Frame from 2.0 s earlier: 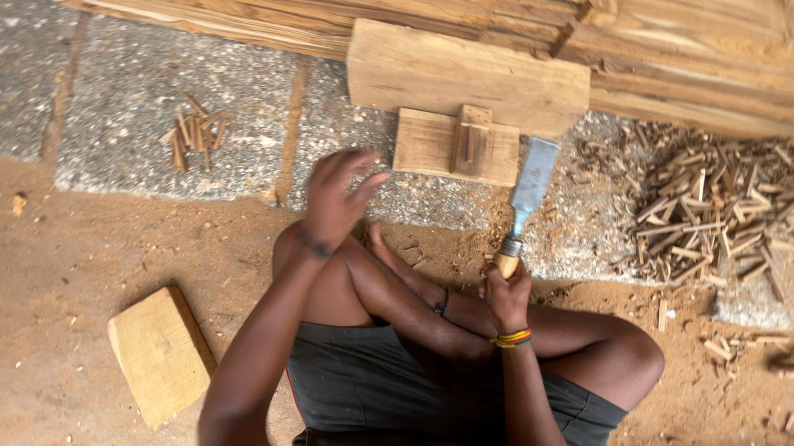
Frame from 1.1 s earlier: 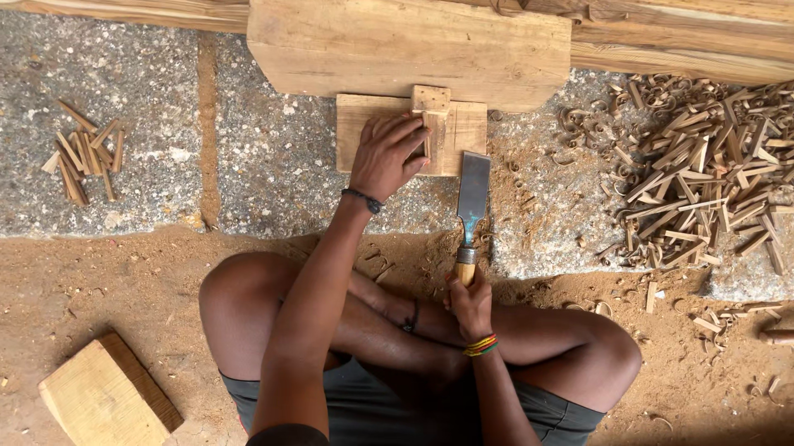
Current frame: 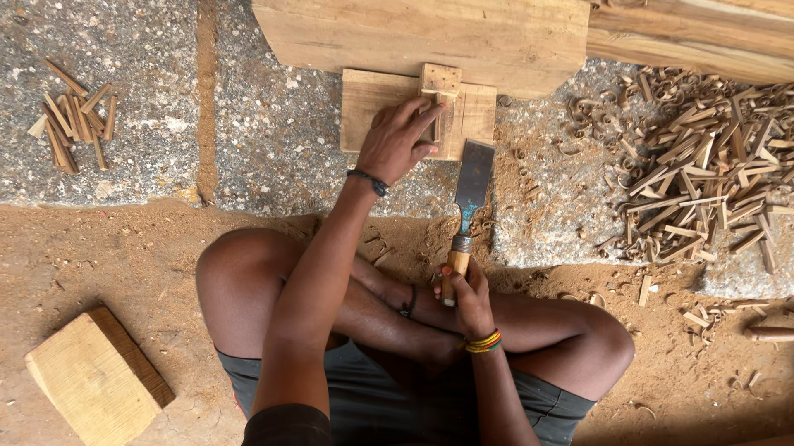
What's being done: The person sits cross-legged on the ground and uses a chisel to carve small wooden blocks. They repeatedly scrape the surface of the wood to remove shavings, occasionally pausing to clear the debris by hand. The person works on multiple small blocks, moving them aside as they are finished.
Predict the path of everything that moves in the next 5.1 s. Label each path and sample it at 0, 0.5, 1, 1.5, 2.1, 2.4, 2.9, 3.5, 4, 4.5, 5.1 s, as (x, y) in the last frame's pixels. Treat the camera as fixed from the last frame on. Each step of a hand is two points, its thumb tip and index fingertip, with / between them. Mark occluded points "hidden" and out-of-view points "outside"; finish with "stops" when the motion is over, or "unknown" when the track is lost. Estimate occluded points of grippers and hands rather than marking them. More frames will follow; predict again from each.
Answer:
wide chisel with wooden handle: (465, 221) (466, 225) (469, 223) (458, 230) (447, 228) (445, 227) (434, 212) (443, 189) (499, 223) (486, 226) (485, 225)
left hand: (431, 149)/(438, 106) (434, 151)/(428, 102) (433, 153)/(429, 109) (510, 239)/(502, 212) (494, 225)/(468, 223) (492, 223)/(469, 221) (482, 208)/(460, 202) (490, 190)/(479, 177) (445, 153)/(432, 111) (436, 152)/(429, 120) (430, 149)/(421, 118)
right hand: (449, 270)/(448, 261) (449, 272)/(451, 267) (459, 272)/(467, 252) (453, 285)/(475, 254) (448, 282)/(465, 251) (448, 279)/(464, 250) (432, 262)/(448, 236) (446, 233)/(458, 206) (495, 269)/(511, 242) (484, 270)/(501, 244) (482, 271)/(501, 244)

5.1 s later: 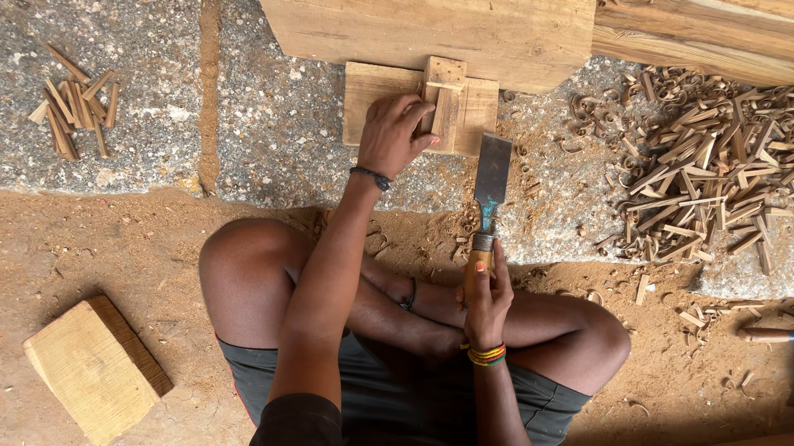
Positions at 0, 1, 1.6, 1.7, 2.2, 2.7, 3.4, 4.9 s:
wide chisel with wooden handle: (486, 219) (455, 223) (445, 217) (442, 211) (449, 184) (449, 169) (502, 215) (469, 223)
left hand: (435, 141)/(427, 109) (515, 245)/(525, 200) (496, 238)/(466, 216) (492, 234)/(463, 212) (503, 205)/(472, 184) (506, 185)/(486, 163) (448, 140)/(441, 111) (522, 246)/(494, 226)
right hand: (481, 264)/(500, 239) (460, 269)/(473, 244) (446, 264)/(459, 240) (441, 257)/(455, 234) (445, 227)/(463, 205) (448, 215)/(459, 190) (497, 257)/(511, 232) (478, 272)/(486, 244)

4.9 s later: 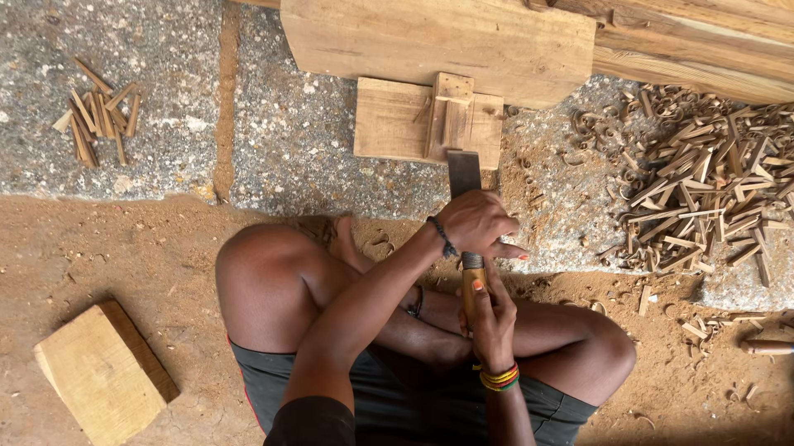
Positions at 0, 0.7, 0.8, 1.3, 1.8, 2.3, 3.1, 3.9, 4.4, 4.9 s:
wide chisel with wooden handle: (470, 237) (461, 228) (461, 227) (454, 216) (452, 207) (474, 218) (466, 228) (458, 225) (456, 204) (452, 194)
left hand: (523, 259)/(495, 240) (513, 242)/(483, 228) (512, 242)/(480, 226) (498, 236)/(472, 214) (494, 224)/(473, 200) (529, 232)/(509, 212) (516, 239)/(495, 230) (510, 237)/(477, 225) (504, 220)/(472, 203) (498, 213)/(474, 195)
right hand: (480, 284)/(487, 257) (475, 273)/(477, 245) (469, 272)/(476, 245) (455, 257)/(468, 235) (451, 248)/(462, 225) (480, 268)/(488, 239) (479, 274)/(480, 247) (464, 271)/(470, 245) (461, 251)/(470, 222) (454, 234)/(466, 211)

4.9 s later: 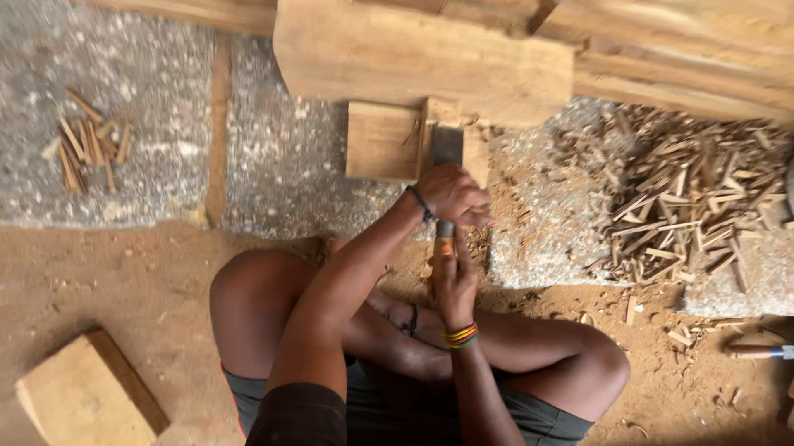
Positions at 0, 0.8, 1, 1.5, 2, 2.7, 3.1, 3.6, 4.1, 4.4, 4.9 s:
wide chisel with wooden handle: (445, 207) (494, 245) (483, 253) (471, 250) (468, 247) (456, 245) (452, 239) (450, 238) (449, 233) (447, 229) (451, 207)
left hand: (491, 224)/(467, 207) (434, 180)/(435, 150) (434, 176)/(431, 153) (433, 170)/(426, 140) (517, 248)/(516, 220) (505, 251)/(476, 244) (498, 244)/(467, 239) (497, 246)/(468, 235) (496, 243)/(466, 231) (495, 239)/(466, 226) (501, 219)/(470, 203)
right hand: (450, 247)/(461, 224) (494, 293)/(501, 262) (486, 296)/(492, 269) (476, 295)/(486, 267) (475, 295)/(485, 265) (468, 293)/(473, 264) (465, 285)/(469, 257) (458, 280)/(466, 254) (456, 276)/(465, 251) (452, 273)/(461, 247) (456, 250)/(465, 226)

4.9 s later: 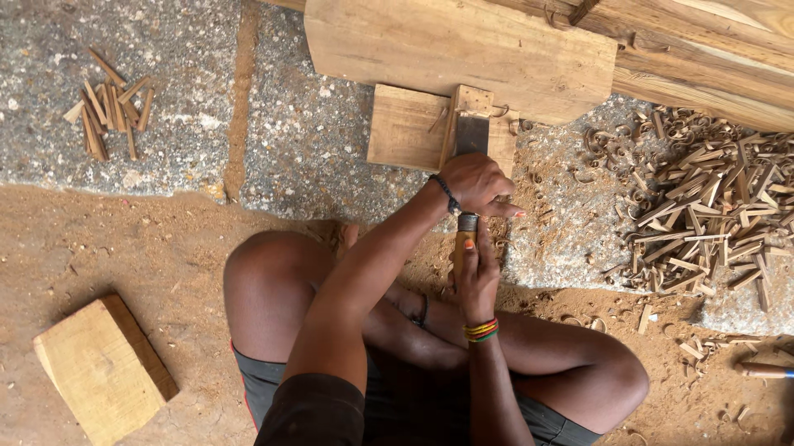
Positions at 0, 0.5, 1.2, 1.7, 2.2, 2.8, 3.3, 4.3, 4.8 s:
wide chisel with wooden handle: (469, 199) (473, 201) (498, 251) (509, 249) (500, 243) (487, 236) (485, 236) (476, 219) (473, 199)
left hand: (519, 215)/(487, 198) (503, 198)/(509, 178) (461, 170)/(459, 137) (456, 154)/(448, 133) (511, 192)/(506, 136) (531, 238)/(499, 234) (525, 229)/(507, 230) (516, 218)/(488, 212) (510, 211)/(497, 199)
right hand: (471, 243)/(481, 220) (479, 242)/(485, 217) (502, 290)/(511, 266) (514, 292)/(520, 266) (512, 288)/(517, 260) (503, 284)/(504, 256) (499, 281)/(503, 255) (483, 262)/(489, 237) (476, 246)/(483, 224)

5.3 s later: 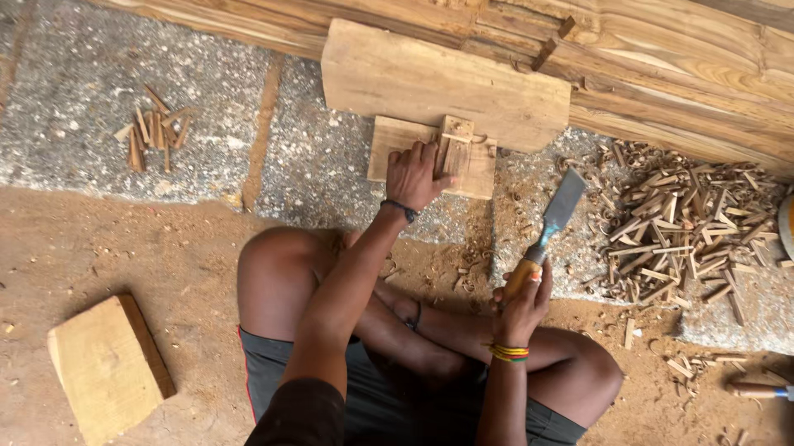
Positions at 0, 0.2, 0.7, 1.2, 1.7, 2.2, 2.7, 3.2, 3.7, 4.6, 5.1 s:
wide chisel with wooden handle: (543, 238) (504, 243) (492, 249) (491, 284) (476, 261) (486, 247) (499, 243) (512, 251) (494, 249) stops
small slender wooden block: (443, 154) (427, 152) hidden hidden hidden hidden hidden hidden hidden hidden hidden
small slender wooden block: hidden hidden hidden hidden hidden hidden (629, 218) (661, 249) (483, 166) (450, 162) (443, 162)
left hand: (451, 178)/(430, 144) (438, 146)/(430, 133) (208, 129)/(210, 128) (162, 127)/(124, 91) (186, 124)/(158, 90) (386, 143)/(379, 115) (635, 217)/(621, 204) (649, 256)/(661, 249) (487, 177)/(495, 174) (462, 158)/(443, 158) (453, 150)/(433, 154)
right hand: (537, 275)/(545, 256) (503, 283)/(509, 264) (492, 284)/(500, 266) (487, 284)/(501, 271) (471, 292)/(482, 276) (479, 279)/(492, 265) (491, 282)/(493, 274) (504, 292)/(514, 279) (482, 281)/(499, 264) (476, 275)/(494, 259) (478, 275)/(498, 261)

